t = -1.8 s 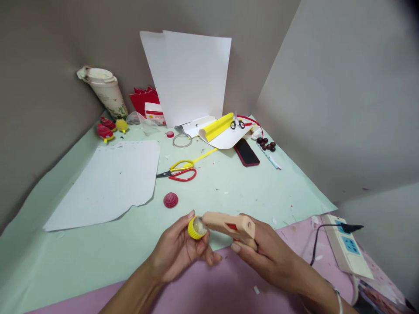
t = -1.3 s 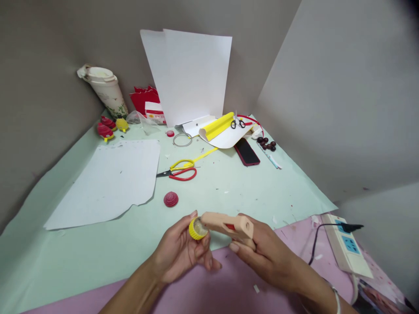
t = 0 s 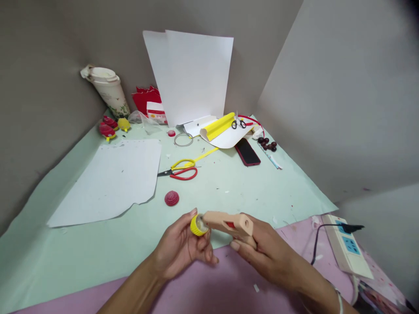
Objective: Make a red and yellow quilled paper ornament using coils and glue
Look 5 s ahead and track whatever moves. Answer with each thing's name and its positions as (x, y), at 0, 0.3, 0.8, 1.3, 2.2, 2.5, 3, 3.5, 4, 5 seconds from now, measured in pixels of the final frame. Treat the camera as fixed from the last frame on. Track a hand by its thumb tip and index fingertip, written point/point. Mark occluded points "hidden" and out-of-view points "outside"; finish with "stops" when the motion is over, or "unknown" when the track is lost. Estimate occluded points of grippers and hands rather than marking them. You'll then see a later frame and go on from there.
yellow quilled paper dome: (199, 225) (199, 224) (199, 225) (198, 226) (199, 224) (203, 228) (198, 219) (204, 223) (210, 229) (212, 225)
peach hot glue gun: (232, 225) (230, 225) (235, 224) (237, 226) (238, 225) (241, 220) (266, 198) (268, 201) stops
left hand: (196, 210)/(206, 238) (196, 209)/(206, 235) (198, 210)/(208, 233) (199, 212)/(208, 231) (198, 227)/(203, 216) (204, 235)/(208, 220) (194, 225)/(201, 211) (202, 230)/(206, 214) (212, 240)/(209, 224) (211, 230)/(211, 219)
right hand: (232, 243)/(227, 239) (233, 243)/(225, 235) (238, 245)/(223, 230) (242, 250)/(245, 258) (241, 248)/(256, 260) (241, 244)/(252, 257) (265, 207)/(263, 196) (246, 227)/(246, 200) (212, 244)/(208, 220) (213, 240)/(209, 217)

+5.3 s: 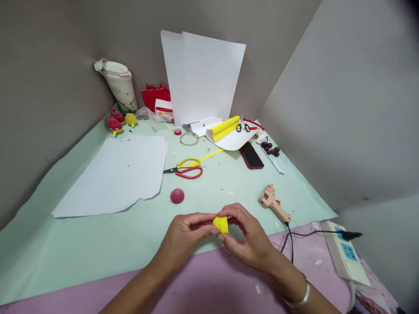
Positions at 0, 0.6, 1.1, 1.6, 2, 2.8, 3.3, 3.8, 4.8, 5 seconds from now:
yellow quilled paper dome: (221, 224) (222, 219) (217, 215) (217, 216) (217, 216) (216, 216) (215, 216) (211, 212) stops
left hand: (219, 228)/(220, 216) (216, 221)/(214, 211) (217, 225)/(212, 211) (217, 223)/(215, 214) (216, 224)/(214, 215) (217, 223)/(214, 214) (216, 224)/(213, 215) (214, 219)/(208, 211) stops
right hand: (223, 236)/(217, 218) (222, 229)/(217, 210) (216, 225)/(215, 209) (215, 227)/(214, 211) (216, 226)/(215, 210) (218, 221)/(214, 211) (218, 221)/(215, 211) (213, 221)/(211, 201) (213, 223)/(208, 204) (212, 222)/(207, 204)

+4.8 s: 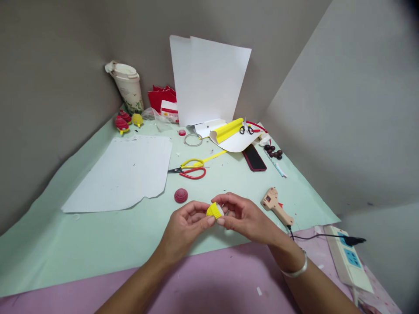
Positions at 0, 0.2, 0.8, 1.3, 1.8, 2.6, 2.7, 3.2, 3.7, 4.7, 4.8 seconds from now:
yellow quilled paper dome: (215, 211) (215, 212) (217, 215) (215, 217) (159, 196) (184, 196) (184, 197) (183, 195) (187, 194) (189, 201) (189, 201)
red quilled paper dome: (181, 195) (181, 195) (181, 195) (181, 195) (180, 196) (189, 186) (188, 187) (188, 188) (192, 188) (190, 195) (190, 196)
left hand: (217, 217)/(212, 210) (217, 217)/(212, 210) (214, 217)/(217, 214) (214, 222)/(219, 213) (150, 194)/(163, 191) (184, 195)/(192, 183) (184, 195)/(193, 182) (183, 195)/(191, 183) (190, 198)/(193, 186) (191, 204)/(189, 189) (190, 203)/(190, 189)
right hand: (217, 222)/(212, 204) (217, 222)/(212, 204) (217, 231)/(211, 206) (218, 233)/(209, 205) (177, 206)/(178, 189) (189, 196)/(183, 177) (189, 197)/(184, 178) (188, 199)/(182, 178) (194, 198)/(186, 179) (194, 205)/(184, 185) (193, 205)/(185, 188)

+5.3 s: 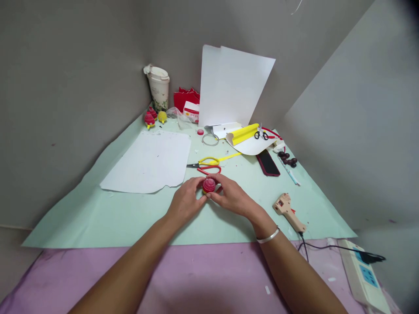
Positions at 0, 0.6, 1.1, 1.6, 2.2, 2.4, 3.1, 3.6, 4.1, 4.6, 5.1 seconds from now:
yellow quilled paper dome: (207, 192) (207, 192) (207, 191) (207, 192) (207, 194) (208, 191) (212, 181) (218, 175) (220, 178) (221, 181) (221, 182)
red quilled paper dome: (209, 185) (209, 184) (209, 184) (210, 186) (209, 186) (209, 186) (209, 175) (215, 170) (217, 169) (219, 172) (219, 173)
left hand: (208, 193)/(208, 181) (207, 193)/(208, 182) (208, 194)/(208, 181) (206, 194)/(207, 180) (206, 194)/(208, 179) (209, 194)/(208, 180) (214, 184)/(208, 173) (219, 178)/(214, 167) (220, 175)/(219, 171) (223, 181)/(218, 173) (224, 181)/(218, 173)
right hand: (210, 194)/(204, 179) (210, 194)/(205, 180) (210, 196)/(206, 175) (213, 195)/(206, 175) (210, 196)/(205, 175) (212, 197)/(207, 175) (230, 199)/(228, 183) (230, 194)/(227, 183) (220, 190)/(222, 183) stops

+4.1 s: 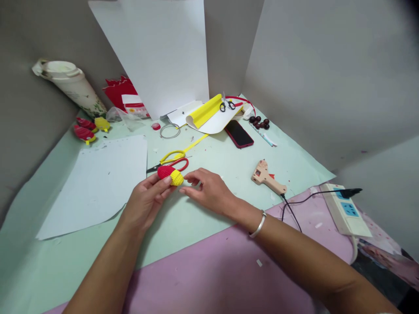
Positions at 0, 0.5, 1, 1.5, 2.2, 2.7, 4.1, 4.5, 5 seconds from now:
yellow quilled paper dome: (177, 179) (181, 181) (181, 182) (180, 185) stops
red quilled paper dome: (166, 173) (170, 175) (170, 175) (174, 179) stops
left hand: (173, 177)/(175, 171) (178, 182)/(176, 173) (179, 183)/(175, 174) (181, 185)/(175, 174) stops
right hand: (182, 192)/(184, 182) (183, 191)/(183, 185) (180, 193)/(183, 185) (189, 189)/(188, 180) (188, 189)/(183, 175) (186, 191)/(181, 175) (184, 187)/(179, 176) (189, 187)/(183, 175) (190, 186)/(184, 176)

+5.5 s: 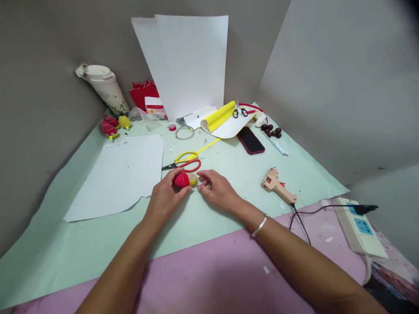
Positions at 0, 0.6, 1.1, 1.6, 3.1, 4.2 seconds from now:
yellow quilled paper dome: (192, 180) (188, 181) (187, 181) (189, 184) (185, 183) (180, 176)
red quilled paper dome: (181, 180) (175, 182) (202, 161) (193, 173) (192, 175) (199, 175)
left hand: (189, 185)/(184, 170) (185, 184)/(188, 176) (191, 188)/(180, 173) (193, 185)/(190, 179) (191, 187)/(186, 178) (185, 183)/(178, 171)
right hand: (201, 186)/(196, 175) (183, 195)/(170, 172) (197, 166)/(200, 157) (191, 179)/(190, 166) (188, 184)/(191, 170) (200, 179)/(195, 168)

